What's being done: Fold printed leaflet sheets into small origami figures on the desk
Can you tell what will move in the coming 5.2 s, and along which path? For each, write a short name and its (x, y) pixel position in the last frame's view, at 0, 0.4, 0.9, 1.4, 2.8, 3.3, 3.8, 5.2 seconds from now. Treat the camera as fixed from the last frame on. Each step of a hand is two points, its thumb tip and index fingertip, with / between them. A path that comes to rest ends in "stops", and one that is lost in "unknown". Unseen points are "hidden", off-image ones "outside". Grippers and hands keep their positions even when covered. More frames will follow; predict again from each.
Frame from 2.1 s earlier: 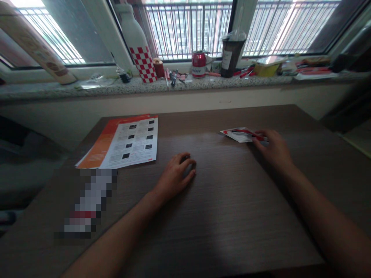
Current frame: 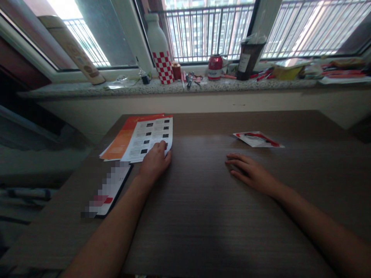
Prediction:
white printed leaflet sheet: (150, 139) (156, 140) (182, 151) (201, 162) (206, 163) (209, 161) (210, 155) (217, 169)
left hand: (169, 151)/(168, 150) (171, 150)/(171, 151) (200, 170)/(203, 169) (219, 206)/(223, 187) (208, 211)/(217, 180) (199, 191)/(205, 175) (197, 172)/(200, 172) (197, 172)/(199, 158)
right hand: (233, 173)/(225, 164) (233, 173)/(225, 164) (234, 170)/(226, 161) (232, 174)/(223, 163) (234, 201)/(222, 180) (236, 186)/(226, 174) (239, 185)/(230, 168) (236, 169)/(232, 163)

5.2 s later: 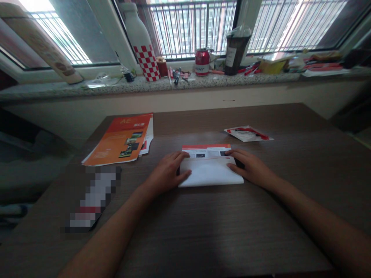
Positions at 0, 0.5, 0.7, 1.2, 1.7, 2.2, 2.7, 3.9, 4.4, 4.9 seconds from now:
white printed leaflet sheet: (209, 167) (210, 168) (211, 171) (211, 172) (210, 178) stops

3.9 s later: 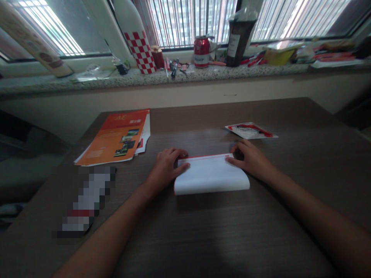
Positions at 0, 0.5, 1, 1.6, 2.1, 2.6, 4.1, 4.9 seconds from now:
left hand: (187, 164)/(187, 157) (187, 164)/(187, 157) (187, 164)/(186, 156) (187, 164)/(187, 156) (187, 163)/(187, 156) (188, 162)/(186, 161) (185, 161)/(193, 157) (193, 169)/(203, 164)
right hand: (227, 158)/(232, 154) (227, 158)/(232, 154) (227, 158)/(232, 154) (227, 157)/(231, 154) (227, 157)/(231, 154) (227, 157)/(231, 154) (227, 158)/(223, 156) (227, 159)/(223, 156)

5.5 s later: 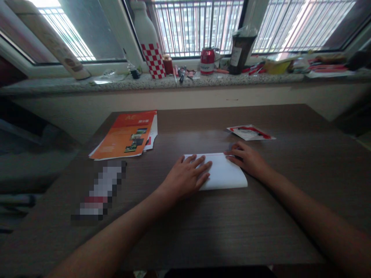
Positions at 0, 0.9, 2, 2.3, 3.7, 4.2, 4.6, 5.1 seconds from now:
left hand: (209, 175)/(212, 163) (210, 176)/(212, 161) (209, 186)/(211, 163) (209, 191)/(212, 164) (205, 184)/(209, 167) (212, 194)/(220, 176) stops
right hand: (229, 157)/(224, 155) (212, 175)/(208, 159) (211, 188)/(211, 157) (210, 191)/(211, 157) (220, 174)/(212, 164) (225, 162)/(223, 161) (224, 154)/(225, 156) (223, 144)/(223, 145)

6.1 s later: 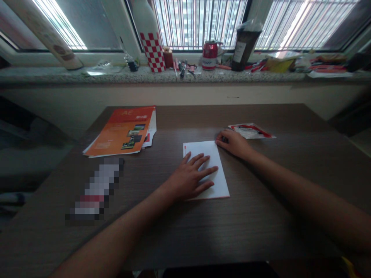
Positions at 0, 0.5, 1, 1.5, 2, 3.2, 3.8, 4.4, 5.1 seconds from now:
right hand: (217, 141)/(219, 142) (217, 146)/(219, 145) (220, 158)/(223, 157) (222, 162)/(224, 162) (222, 167)/(224, 165) (231, 195)/(232, 194) (223, 165)/(225, 166) (218, 142)/(219, 143) (220, 143)/(220, 144)

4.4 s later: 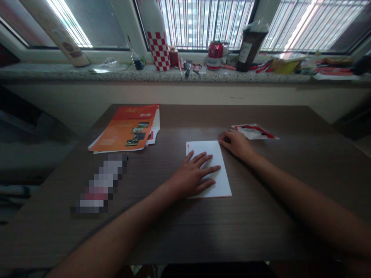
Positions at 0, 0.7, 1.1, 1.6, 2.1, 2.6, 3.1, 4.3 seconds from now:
white printed leaflet sheet: (206, 168) (206, 167) (206, 167) (206, 166) (205, 165) (206, 165) (206, 164) (213, 161)
left hand: (214, 182)/(220, 169) (213, 181)/(220, 168) (214, 181)/(214, 165) (212, 199)/(214, 175) (211, 198)/(212, 181) (212, 205)/(212, 183) (202, 201)/(206, 186) (200, 164)/(202, 162)
right hand: (220, 141)/(221, 142) (223, 143)/(223, 144) (227, 177)/(221, 167) (228, 186)/(220, 169) (231, 193)/(221, 172) (233, 193)/(225, 189) (234, 178)/(228, 178) (230, 170)/(232, 175)

